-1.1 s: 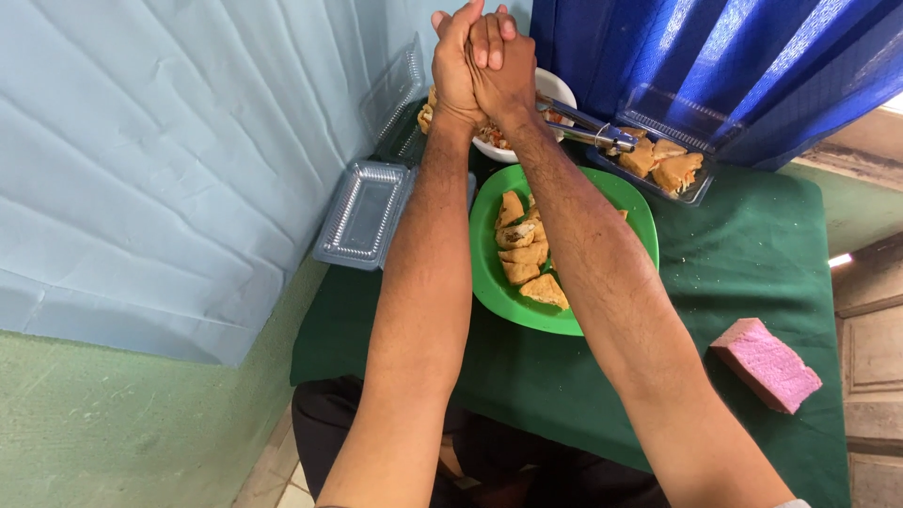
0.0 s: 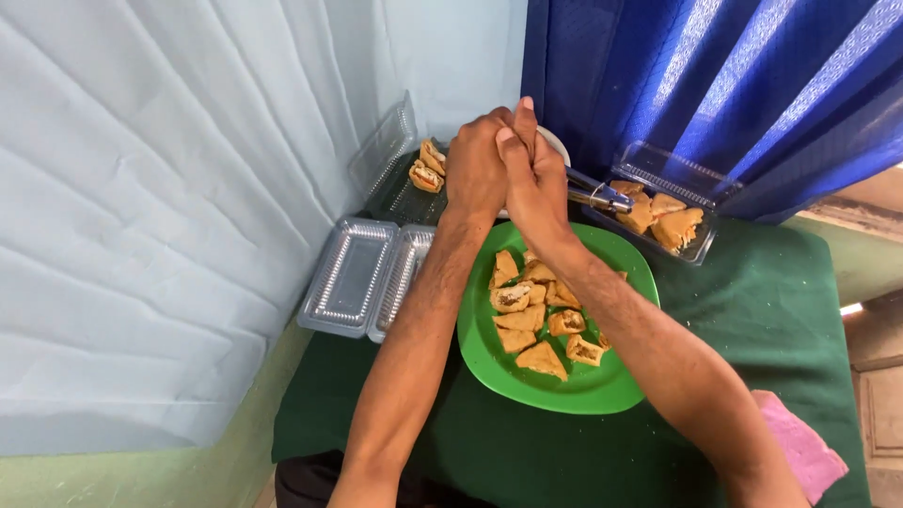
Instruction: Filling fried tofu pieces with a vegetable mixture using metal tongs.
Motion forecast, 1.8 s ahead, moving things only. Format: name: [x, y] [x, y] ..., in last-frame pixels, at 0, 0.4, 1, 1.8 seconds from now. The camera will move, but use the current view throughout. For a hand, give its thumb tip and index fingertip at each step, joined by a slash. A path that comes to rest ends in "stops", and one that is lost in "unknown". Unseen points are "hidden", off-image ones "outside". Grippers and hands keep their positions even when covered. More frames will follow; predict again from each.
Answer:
left hand: [516, 127]/[514, 138] [510, 95]/[499, 142] [455, 76]/[439, 111] [442, 52]/[438, 90]
right hand: [502, 128]/[492, 143] [494, 116]/[481, 169] [575, 113]/[577, 161] [535, 161]/[532, 144]

